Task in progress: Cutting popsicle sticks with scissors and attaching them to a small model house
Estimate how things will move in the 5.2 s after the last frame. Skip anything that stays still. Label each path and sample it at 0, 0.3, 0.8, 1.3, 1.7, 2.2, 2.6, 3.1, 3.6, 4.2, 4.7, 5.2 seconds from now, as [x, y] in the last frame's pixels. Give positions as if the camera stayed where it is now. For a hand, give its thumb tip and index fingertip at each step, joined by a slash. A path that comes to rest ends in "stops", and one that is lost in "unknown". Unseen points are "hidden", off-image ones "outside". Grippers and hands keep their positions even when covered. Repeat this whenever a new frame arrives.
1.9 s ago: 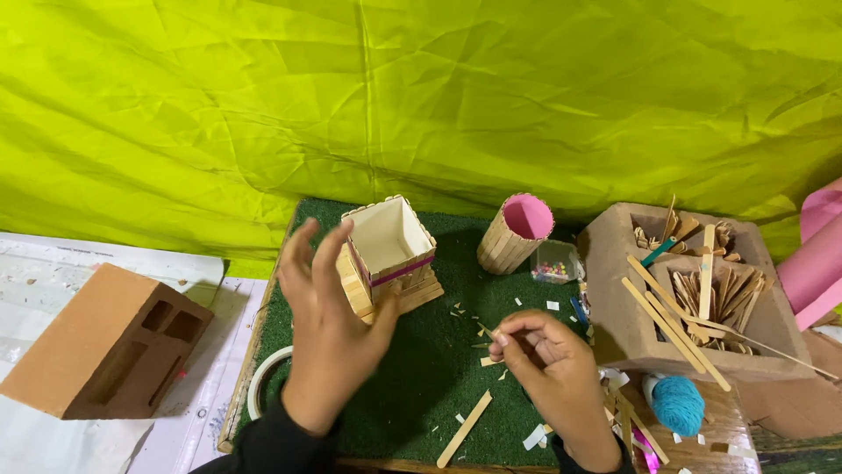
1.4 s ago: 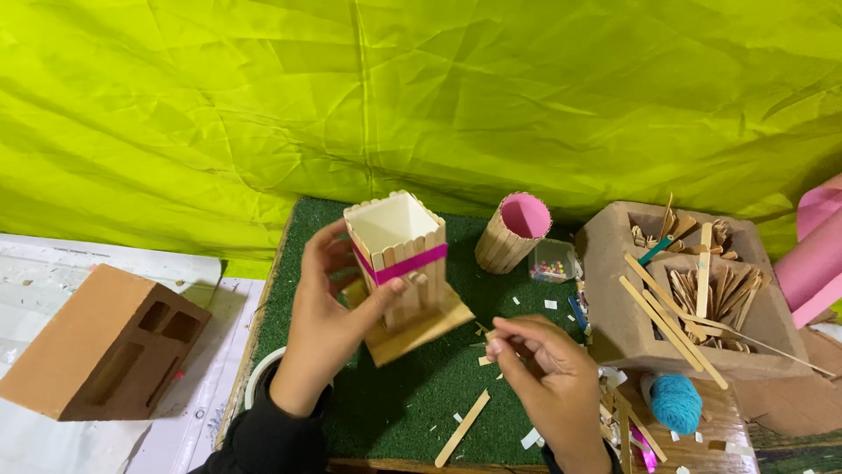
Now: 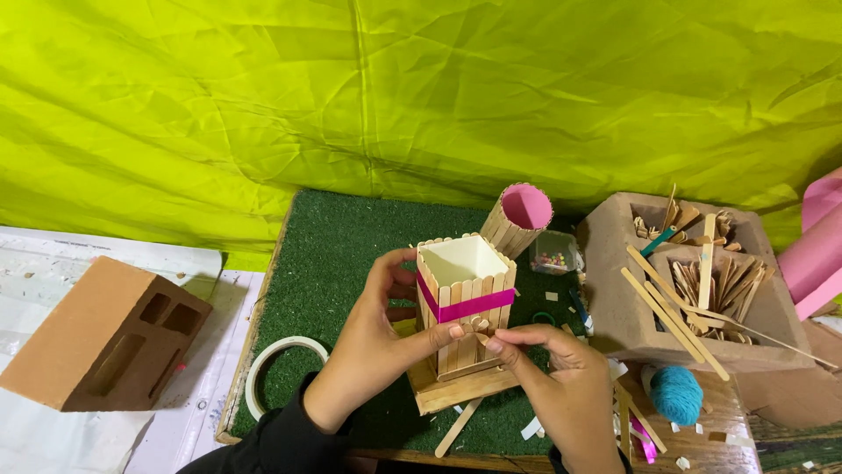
square popsicle-stick model with pink ribbon: [466, 317] [466, 317] [428, 269] [413, 259] stops
scissors with black and green handles: [543, 319] [543, 319] [543, 319] [543, 319] [543, 319] [516, 347] [518, 350] [526, 347] [491, 375] stops
small cut piece of popsicle stick: [483, 338] [486, 337] [489, 331] [491, 337] [482, 353] [465, 330] [467, 330] [470, 327] [481, 336] stops
left hand: [457, 337]/[421, 256] [459, 335]/[422, 257] [433, 307]/[381, 230] [453, 334]/[459, 293] [473, 359]/[488, 341] [460, 340]/[453, 337] [465, 345]/[467, 328] [461, 336]/[464, 326] [474, 346]/[474, 339] stops
right hand: [494, 350]/[496, 343] [496, 347]/[503, 335] [505, 342]/[513, 334] [506, 346]/[514, 338] [496, 350]/[500, 349] [525, 365]/[518, 328] [536, 379]/[520, 313] [526, 371]/[526, 319] [484, 419]/[472, 349] [473, 415]/[464, 347] [485, 410]/[476, 362] [480, 414]/[470, 349]

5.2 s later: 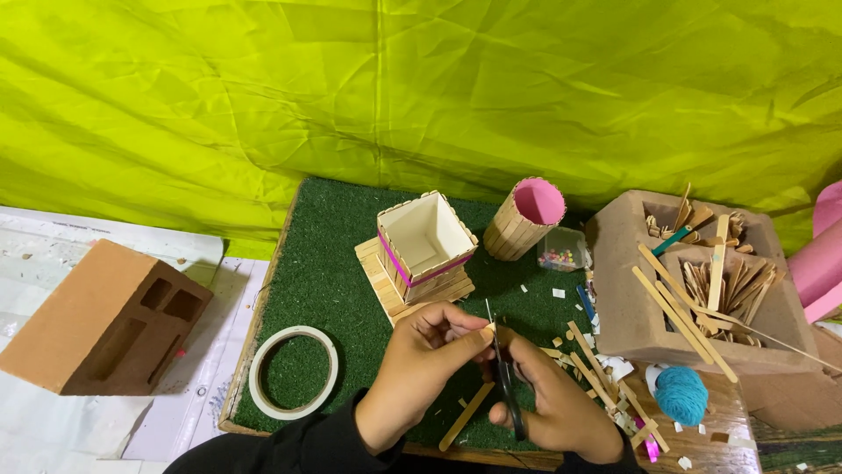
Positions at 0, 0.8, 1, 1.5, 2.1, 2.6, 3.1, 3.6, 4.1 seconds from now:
square popsicle-stick model with pink ribbon: [421, 254] [421, 254] [421, 254] [421, 254] [421, 254] [421, 254] [421, 254] [433, 262] [461, 291]
scissors with black and green handles: [504, 371] [498, 369] [503, 363] [540, 337] [528, 357] [532, 379] stops
small cut piece of popsicle stick: [489, 329] [487, 330] [485, 329] [479, 320] [489, 327] [497, 333] [504, 332] [492, 311] [482, 309]
left hand: [482, 340]/[481, 332] [481, 341]/[480, 333] [478, 341]/[479, 331] [469, 330]/[473, 318] [479, 336]/[483, 329] [486, 343]/[492, 340] [468, 332]/[449, 319] [426, 299]/[385, 215] [448, 325]/[414, 243]
right hand: [488, 412]/[476, 345] [486, 404]/[477, 359] [494, 395]/[483, 350] [522, 377]/[541, 368] [520, 387]/[541, 378] [517, 344]/[514, 321] [512, 340]/[514, 326] [497, 321]/[494, 308] [493, 320]/[509, 324]

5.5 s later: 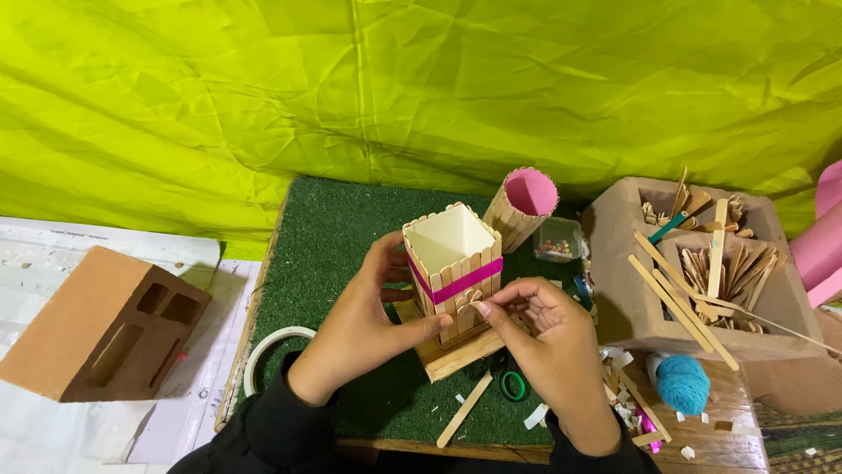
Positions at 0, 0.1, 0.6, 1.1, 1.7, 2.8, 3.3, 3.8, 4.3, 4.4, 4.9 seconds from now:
square popsicle-stick model with pink ribbon: [455, 286] [455, 286] [456, 286] [459, 296] [462, 299] [462, 288] [434, 254] [419, 245] stops
scissors with black and green handles: [510, 375] [510, 375] [510, 375] [510, 375] [510, 375] [510, 375] [510, 375] [510, 375] [510, 375] [506, 344] [509, 343]
small cut piece of popsicle stick: [476, 304] [476, 304] [476, 304] [476, 307] [475, 313] [476, 311] [500, 302] [482, 358] [455, 318] [460, 316] [463, 315]
left hand: [443, 327]/[414, 237] [444, 327]/[415, 238] [445, 326]/[415, 237] [436, 319]/[418, 237] [437, 324]/[422, 239] [438, 327]/[417, 229] [423, 302]/[388, 212] [447, 350]/[457, 302] [447, 322]/[455, 319] [451, 322]/[460, 317] [451, 336]/[461, 317]
right hand: [483, 314]/[492, 303] [484, 315]/[492, 304] [481, 316]/[487, 307] [481, 323]/[482, 307] [482, 334]/[481, 316] [483, 326]/[487, 312] [504, 315]/[505, 307] [486, 362]/[505, 333] [510, 358]/[519, 328] [520, 380]/[531, 337] [529, 375]/[528, 326]

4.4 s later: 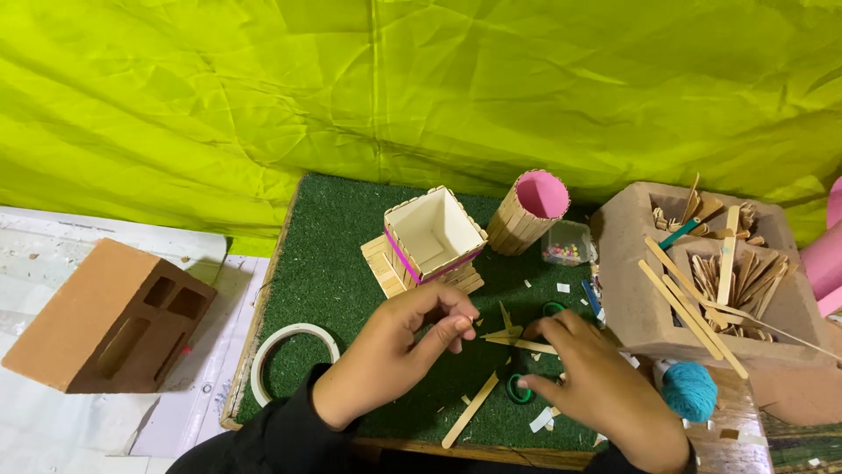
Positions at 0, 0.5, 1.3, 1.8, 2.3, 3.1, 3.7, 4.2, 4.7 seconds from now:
scissors with black and green handles: [521, 349] [523, 348] [560, 358] [520, 383] [516, 379] [517, 377] [551, 342] [538, 334] [543, 340]
small cut piece of popsicle stick: [471, 319] [473, 317] [477, 324] [489, 340] [494, 343] [490, 348] [495, 338] stops
left hand: [461, 325]/[471, 320] [460, 338]/[471, 319] [470, 336]/[475, 333] [477, 354]/[481, 349] [484, 355]/[487, 351] [485, 356]/[484, 361] [485, 345]/[493, 340] stops
right hand: [527, 383]/[539, 340] [535, 378]/[535, 329] [571, 405]/[558, 333] [517, 434]/[507, 368] [517, 425]/[508, 354] [526, 401]/[517, 387] [556, 381]/[560, 293] [551, 329]/[550, 312] [502, 345]/[505, 333]

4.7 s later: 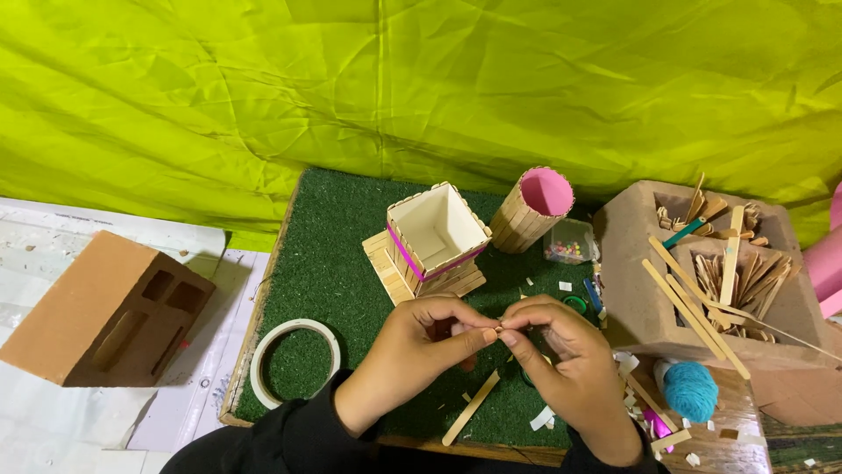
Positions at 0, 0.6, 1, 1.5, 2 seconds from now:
square popsicle-stick model with pink ribbon: [433, 245] [433, 245] [458, 278] [476, 298] [473, 298]
small cut piece of popsicle stick: [499, 329] [498, 311] stops
left hand: [487, 340]/[491, 338] [436, 294]/[380, 200] [447, 305]/[401, 202] [466, 321]/[428, 219] [463, 320]/[423, 221]
right hand: [504, 343]/[507, 331] [505, 327]/[500, 314] [508, 331]/[516, 309] [504, 330]/[516, 325] [504, 330]/[504, 314]

